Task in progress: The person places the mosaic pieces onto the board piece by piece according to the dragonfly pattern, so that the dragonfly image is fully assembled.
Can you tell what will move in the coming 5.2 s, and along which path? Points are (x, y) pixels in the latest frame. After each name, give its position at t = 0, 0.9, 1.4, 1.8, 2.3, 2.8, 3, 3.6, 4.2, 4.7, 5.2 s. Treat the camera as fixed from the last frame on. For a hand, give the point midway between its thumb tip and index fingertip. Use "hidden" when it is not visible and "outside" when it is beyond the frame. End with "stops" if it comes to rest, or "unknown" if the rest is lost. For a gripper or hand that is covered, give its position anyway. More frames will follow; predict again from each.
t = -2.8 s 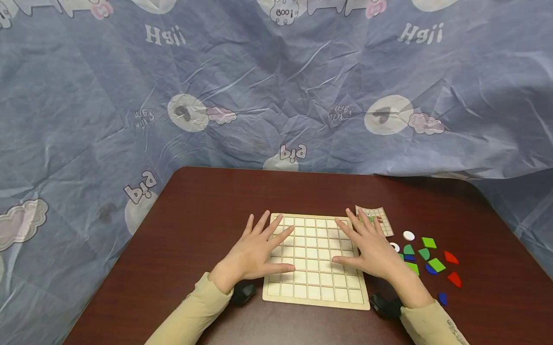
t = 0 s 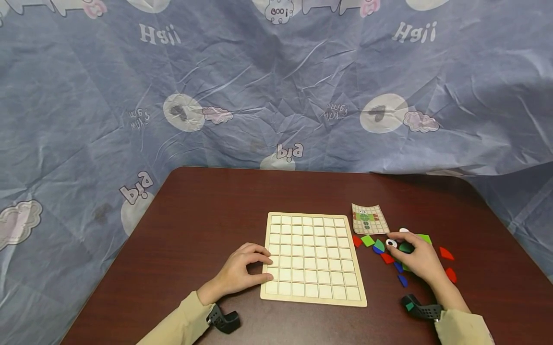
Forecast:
white round googly-eye piece: (391, 244) (392, 238) (360, 221) (332, 213) (301, 215) (297, 224) (297, 226) stops
right hand: (395, 241) (395, 237) (365, 219) (335, 212) (303, 215) (299, 223) (300, 224) (300, 226) (300, 228) (316, 219) (358, 210)

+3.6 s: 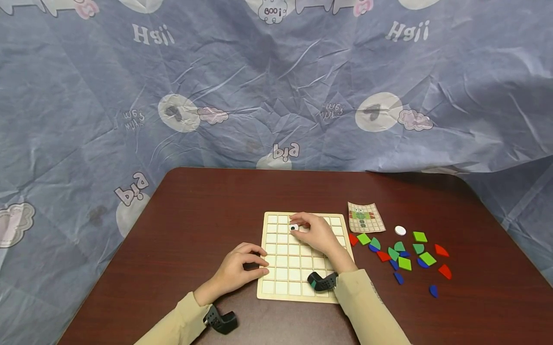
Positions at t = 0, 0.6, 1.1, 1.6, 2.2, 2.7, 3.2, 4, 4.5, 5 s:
white round googly-eye piece: (400, 230) (400, 230) (400, 230) (400, 230) (400, 230) (400, 230) (400, 230) (400, 220) (382, 207) (354, 208)
right hand: (296, 225) (296, 227) (312, 218) (353, 209) (399, 215) (407, 222) (405, 228) (406, 218) (388, 207) (359, 208)

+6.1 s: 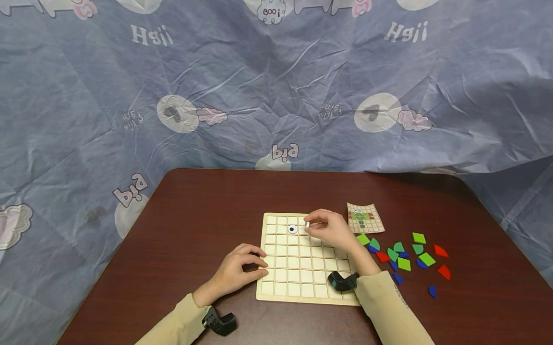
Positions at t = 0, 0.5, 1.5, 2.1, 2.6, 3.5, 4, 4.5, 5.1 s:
right hand: (312, 226) (310, 229) (311, 229) (318, 228) (344, 225) (361, 238) stops

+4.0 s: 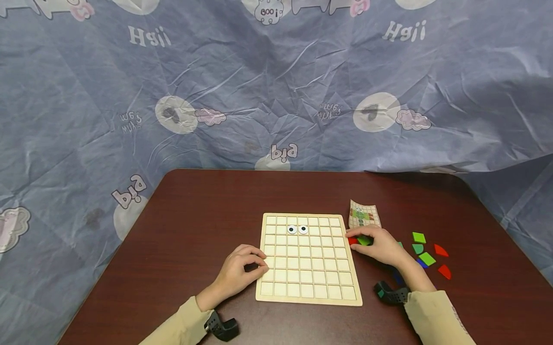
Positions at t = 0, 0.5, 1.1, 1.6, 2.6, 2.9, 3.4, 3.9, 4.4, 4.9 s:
red quarter-circle piece: (353, 241) (353, 240) (355, 240) (355, 238) (344, 232) (327, 228) (295, 231) (276, 234) (271, 238) (271, 240)
right hand: (354, 241) (356, 241) (358, 241) (358, 242) (349, 235) (331, 228) (302, 229) (283, 231) (278, 234) (277, 236)

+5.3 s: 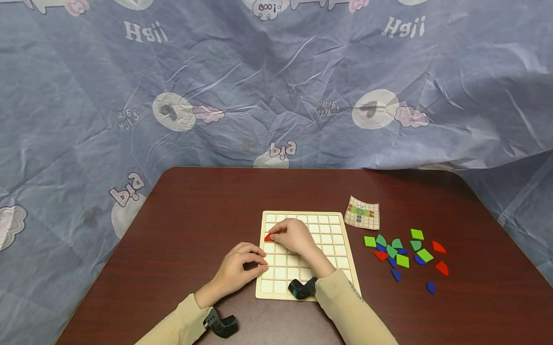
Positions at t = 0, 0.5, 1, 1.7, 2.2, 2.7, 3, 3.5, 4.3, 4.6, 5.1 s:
light green square piece: (370, 241) (370, 241) (370, 241) (370, 241) (370, 241) (370, 241) (368, 240) (372, 238) (351, 225) (336, 221) (306, 218)
right hand: (276, 236) (279, 232) (306, 224) (365, 226) (374, 233) (372, 241) (371, 240) (372, 240) (356, 223) (342, 218) (314, 218)

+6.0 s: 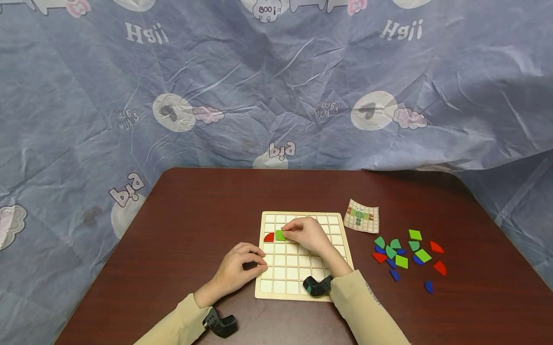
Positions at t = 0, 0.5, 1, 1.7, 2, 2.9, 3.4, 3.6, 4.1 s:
right hand: (288, 233) (288, 234) (287, 234) (293, 230) (309, 220) (365, 214) (399, 210) (409, 210) (414, 219)

